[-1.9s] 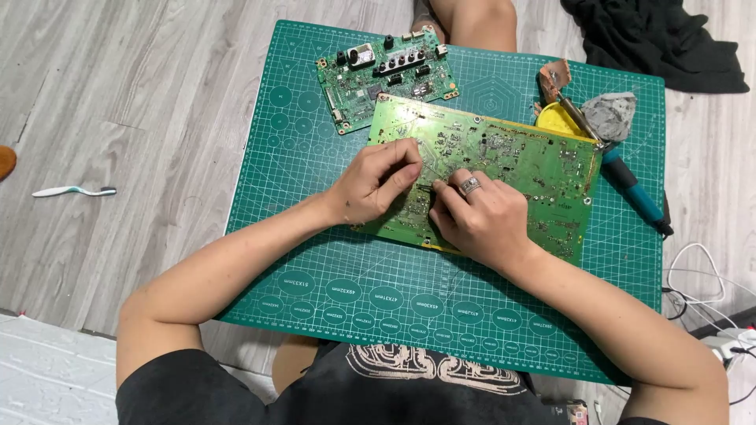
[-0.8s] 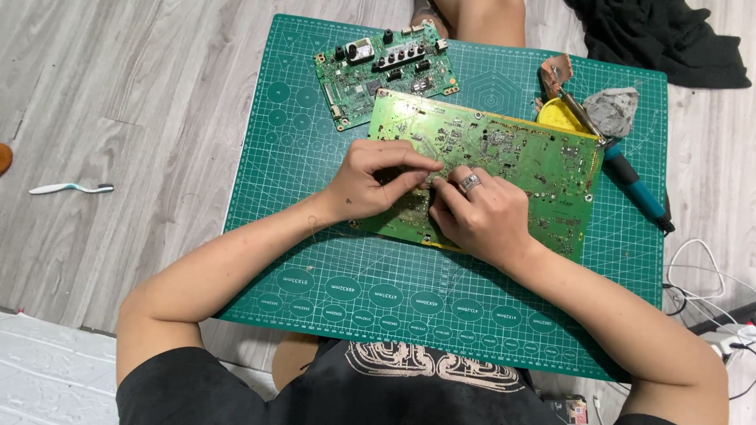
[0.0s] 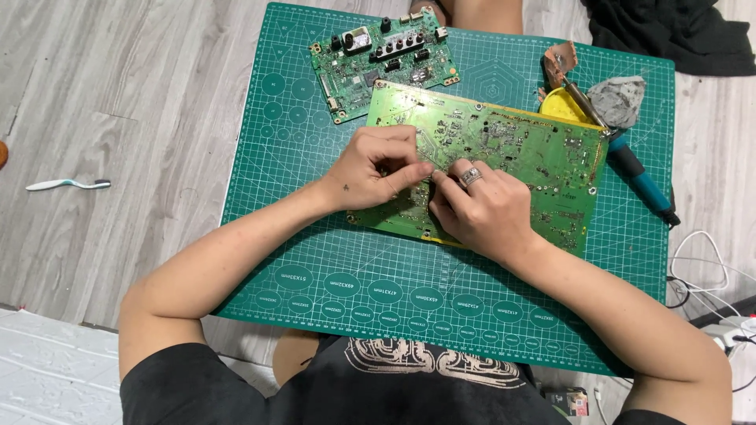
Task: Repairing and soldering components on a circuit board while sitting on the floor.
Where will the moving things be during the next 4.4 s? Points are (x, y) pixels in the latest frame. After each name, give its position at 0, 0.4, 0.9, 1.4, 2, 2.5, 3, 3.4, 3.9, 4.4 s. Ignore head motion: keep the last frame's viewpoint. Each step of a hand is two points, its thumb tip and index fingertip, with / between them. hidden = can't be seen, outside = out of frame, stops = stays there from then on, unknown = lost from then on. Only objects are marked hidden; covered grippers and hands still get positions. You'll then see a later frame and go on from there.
thin copper wire: (396, 177) (400, 184) (392, 200) (398, 194) (410, 189) (403, 196) (403, 188) (408, 182) (397, 203) hidden
metal tweezers: hidden hidden (428, 186) (425, 187) (430, 185) (437, 183) (444, 182) (429, 189) (434, 187) (470, 186)
left hand: (430, 167)/(418, 183) (423, 153)/(428, 163) (404, 161)/(396, 165) (411, 179)/(389, 182) (418, 178)/(396, 182) (416, 168)/(403, 166) (414, 172)/(405, 167) (415, 174)/(441, 144) (415, 206)/(400, 190) (413, 184)/(403, 179)
right hand: (441, 182)/(440, 176) (436, 187)/(434, 181) (440, 195)/(437, 181) (438, 190)/(433, 183) (443, 183)/(443, 181) (448, 177)/(452, 184) (450, 181)/(447, 178) (439, 191)/(435, 187) (444, 184)/(442, 185) (475, 185)/(472, 183)

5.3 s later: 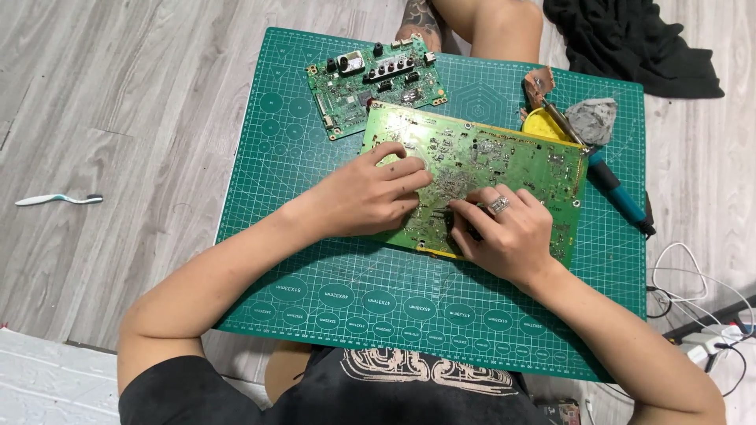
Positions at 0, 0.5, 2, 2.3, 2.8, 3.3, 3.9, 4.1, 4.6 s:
metal tweezers: (455, 208) (451, 210) (449, 209) (442, 209) (439, 210) (435, 213) (436, 233) stops
right hand: (455, 206)/(456, 204) (454, 208)/(455, 206) (454, 210)/(452, 203) (452, 211)/(434, 208) (446, 210)/(436, 210) (443, 211)/(436, 212) (440, 209)/(438, 215) (438, 210)/(435, 213) (439, 208)/(436, 207)

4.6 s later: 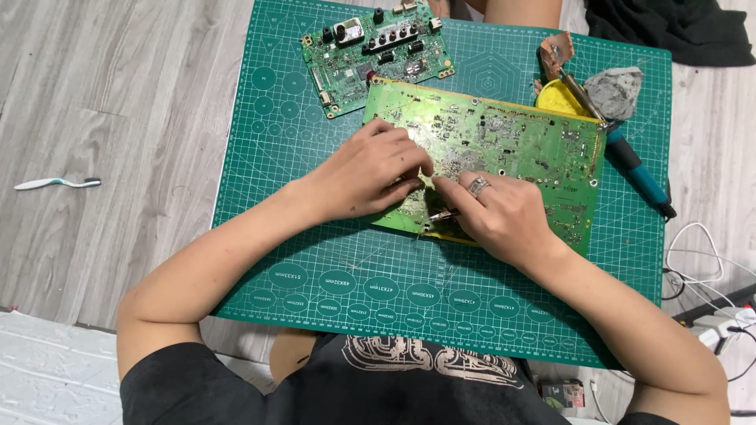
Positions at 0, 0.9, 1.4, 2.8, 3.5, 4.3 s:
thin copper wire: (421, 213) (420, 195) (422, 200) (400, 185) (388, 157) (400, 190)
metal tweezers: (446, 215) (452, 201) (452, 212) (487, 200) (455, 207) (444, 198)
left hand: (416, 178)/(425, 168) (416, 185)/(449, 139) (418, 185)/(446, 146) (410, 187)/(407, 189) (419, 173)/(414, 183) (411, 196)/(415, 193)
right hand: (449, 186)/(446, 185) (447, 184)/(446, 184) (446, 190)/(444, 192) (483, 196)/(458, 190) (455, 210)/(447, 203) (458, 207)/(453, 201)

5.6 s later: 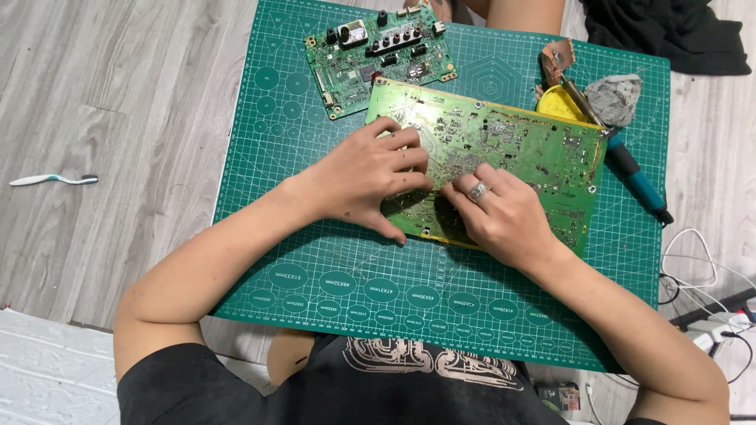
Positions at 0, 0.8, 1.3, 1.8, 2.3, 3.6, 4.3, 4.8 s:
thin copper wire: (411, 198) (409, 189) (397, 191) hidden hidden (410, 104) hidden hidden
metal tweezers: (442, 190) (460, 181) (503, 173) (500, 178) (495, 178) (474, 175) (450, 167) (456, 173)
left hand: (407, 244)/(416, 181) (419, 207)/(418, 173) (414, 154)/(415, 157) (402, 152)/(403, 141) (399, 150)/(392, 150) (416, 134)/(397, 134) (420, 137)/(396, 132) (409, 136)/(379, 124)
right hand: (451, 183)/(448, 189) (466, 180)/(455, 177) (513, 168)/(499, 170) (502, 172)/(496, 171) (498, 173)/(495, 171) (481, 175)/(464, 176) (459, 177)/(440, 164) (459, 173)/(439, 162)

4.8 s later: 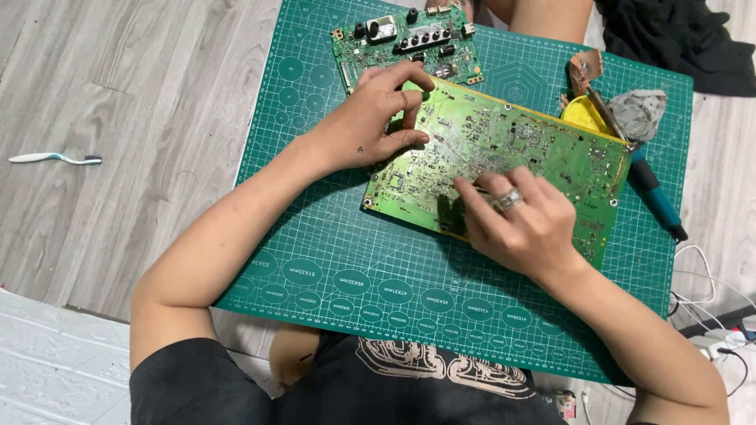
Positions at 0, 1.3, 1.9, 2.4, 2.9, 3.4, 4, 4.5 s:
large green circuit board: (499, 172) (496, 195) stops
metal tweezers: (475, 187) (448, 207) stops
left hand: (428, 145)/(400, 131) (430, 188)/(423, 180) (431, 192)/(420, 184) (431, 191)/(419, 184) (428, 193)/(419, 185) (429, 194)/(419, 187) (428, 189)/(420, 184) (433, 183)/(422, 180)
right hand: (477, 187)/(459, 174) (453, 206)/(461, 216) (456, 206)/(462, 216) (458, 203)/(457, 210) (467, 209)/(460, 207) (457, 214)/(454, 218) (452, 212)/(453, 216) (450, 205)/(457, 219)

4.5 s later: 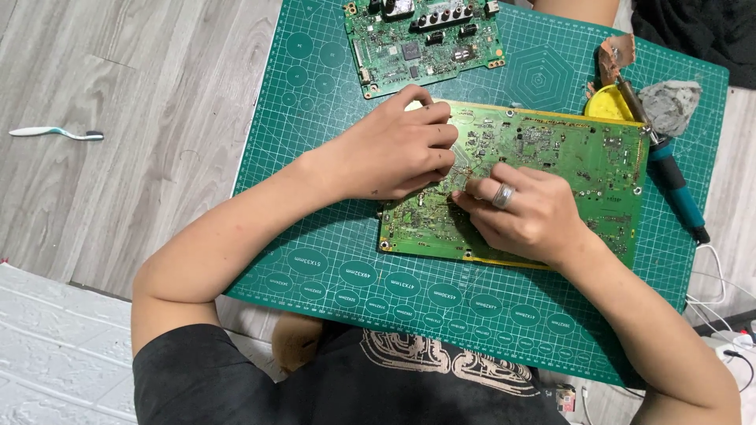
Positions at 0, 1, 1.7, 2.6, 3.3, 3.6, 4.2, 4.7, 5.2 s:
large green circuit board: (513, 187) (532, 190) (545, 193) (519, 182) (540, 180) (551, 197) (551, 202) (520, 180) (521, 183)
thin copper wire: (428, 199) (427, 177) (419, 134) (425, 125) (410, 91) (414, 133) (414, 146) (412, 107) (411, 104)
metal tweezers: (458, 196) (506, 252) (528, 293) hidden hidden hidden hidden hidden hidden
left hand: (445, 169)/(432, 166) (434, 194)/(434, 181) (456, 164)/(467, 159) (446, 167)/(448, 157) (452, 127)/(456, 65) (457, 169)/(459, 122) (455, 174)/(452, 140) (450, 146)/(454, 74) (434, 86)/(471, 82)
right hand: (462, 193)/(469, 208) (495, 257)/(512, 272) (536, 239)/(553, 267) (499, 259)/(493, 242) (503, 255)/(496, 243) (510, 257)/(497, 247) (507, 249)/(494, 244) (496, 249)/(497, 233) (493, 250)/(500, 235)

